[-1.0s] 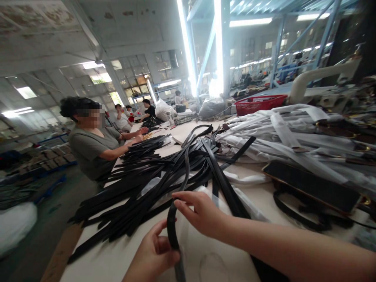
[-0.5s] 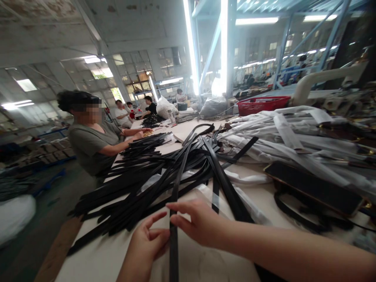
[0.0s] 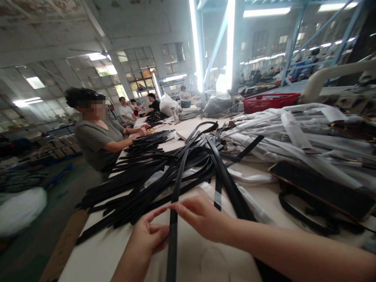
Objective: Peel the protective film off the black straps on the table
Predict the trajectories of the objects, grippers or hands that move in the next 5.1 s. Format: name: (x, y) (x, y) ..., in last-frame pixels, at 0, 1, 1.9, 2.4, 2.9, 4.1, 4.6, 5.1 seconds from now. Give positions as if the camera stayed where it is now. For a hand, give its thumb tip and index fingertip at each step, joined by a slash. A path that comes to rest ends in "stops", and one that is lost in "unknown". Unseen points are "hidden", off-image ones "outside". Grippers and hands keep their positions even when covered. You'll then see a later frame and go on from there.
black strap: (173, 231) (186, 249) (184, 228) (178, 236) (177, 240) (171, 243) (173, 251) outside
clear plastic film sleeve: (172, 259) outside (180, 254) (172, 258) (172, 260) (168, 260) (170, 266) outside
left hand: (177, 225)/(168, 209) (184, 250)/(181, 257) (180, 225)/(190, 236) (178, 227)/(185, 230) (179, 227)/(184, 236) (177, 224)/(179, 234) (178, 224)/(181, 241) outside

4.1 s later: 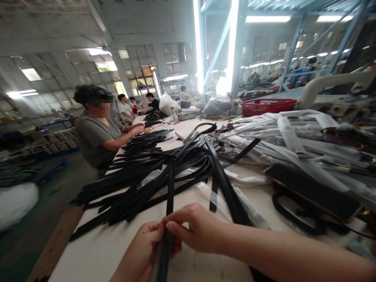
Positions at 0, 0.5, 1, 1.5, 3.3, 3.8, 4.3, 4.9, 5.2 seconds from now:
black strap: (167, 239) (168, 247) outside hidden hidden hidden hidden hidden hidden
clear plastic film sleeve: (164, 255) (165, 261) outside hidden hidden hidden hidden hidden hidden
clear plastic film sleeve: hidden hidden hidden hidden (181, 233) hidden hidden (178, 251) (187, 245)
left hand: (174, 221)/(175, 230) (174, 221)/(176, 237) outside unknown
right hand: (171, 222)/(165, 228) (174, 201)/(169, 201) (173, 222)/(169, 213) (175, 240)/(171, 234) (189, 184)/(186, 189) (189, 190)/(186, 192) (178, 238)/(164, 226) (172, 228)/(173, 226) (175, 216)/(181, 217)

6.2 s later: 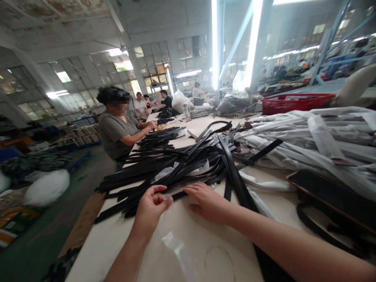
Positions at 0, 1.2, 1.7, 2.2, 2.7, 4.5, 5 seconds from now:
clear plastic film sleeve: (176, 249) (144, 217) (172, 234) (189, 249) (191, 254) (198, 254) (195, 242)
black strap: (206, 180) (158, 184) (188, 175) (196, 155) (189, 167) (201, 202) (204, 183)
left hand: (174, 196)/(166, 188) (158, 201)/(154, 194) (182, 214)/(181, 199) (192, 234)/(197, 220) (195, 237)/(197, 225) (200, 247)/(197, 210) unknown
right hand: (190, 207)/(181, 191) (186, 212)/(181, 199) (191, 201)/(201, 205) (189, 200)/(192, 208) (187, 207)/(192, 213) (191, 196)/(192, 203) (189, 200)/(191, 203)

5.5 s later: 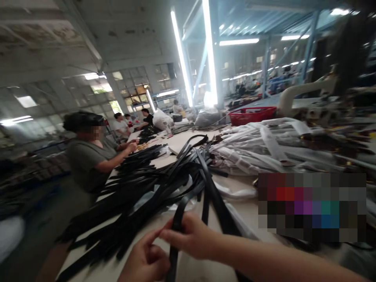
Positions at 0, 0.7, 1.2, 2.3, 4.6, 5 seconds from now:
clear plastic film sleeve: (170, 274) (169, 278) (171, 274) outside hidden hidden
black strap: (177, 223) (178, 211) (174, 217) (164, 272) hidden hidden
left hand: (169, 260)/(167, 229) (168, 259)/(164, 231) (166, 270)/(164, 233) (165, 258)/(162, 230) outside/(62, 272) (169, 231)/(171, 224)
right hand: (160, 233)/(164, 245) (167, 218)/(175, 229) (161, 223)/(168, 230) (162, 233)/(170, 242) (172, 224)/(171, 219) (182, 222)/(175, 220)

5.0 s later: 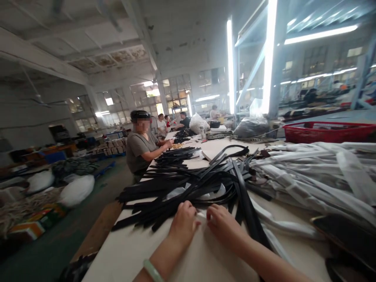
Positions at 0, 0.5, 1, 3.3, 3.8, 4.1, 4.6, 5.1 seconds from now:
clear plastic film sleeve: (201, 214) (178, 227) (139, 250) (192, 242) (191, 249) (191, 249) (172, 245) (147, 265)
black strap: hidden hidden hidden hidden hidden hidden (199, 188) (192, 191)
right hand: (212, 223)/(205, 218) (211, 219)/(204, 214) (189, 257)/(179, 243) (197, 250)/(197, 254) (190, 246)/(194, 257) (190, 248)/(193, 255) (211, 214)/(206, 200) (205, 221)/(200, 213)

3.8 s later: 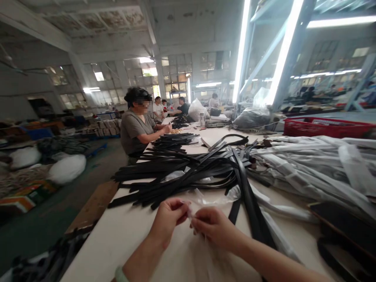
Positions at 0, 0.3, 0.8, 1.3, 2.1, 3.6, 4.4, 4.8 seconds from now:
clear plastic film sleeve: (194, 227) (193, 227) (174, 222) (146, 239) (179, 250) (181, 259) (205, 251) (203, 255)
black strap: hidden hidden (201, 171) (191, 174) (229, 175) (222, 175) (211, 183) (204, 204)
left hand: (192, 204)/(191, 205) (200, 212)/(192, 203) (172, 192)/(164, 181) (161, 203)/(157, 202) (202, 221)/(198, 222) (206, 222)/(198, 230) (212, 225)/(205, 235) (210, 226)/(201, 236)
right hand: (192, 224)/(196, 234) (191, 226)/(194, 232) (211, 196)/(207, 183) (207, 202)/(201, 195) (216, 178)/(213, 188) (204, 205)/(207, 212) (210, 185)/(213, 196) (204, 196)/(211, 205)

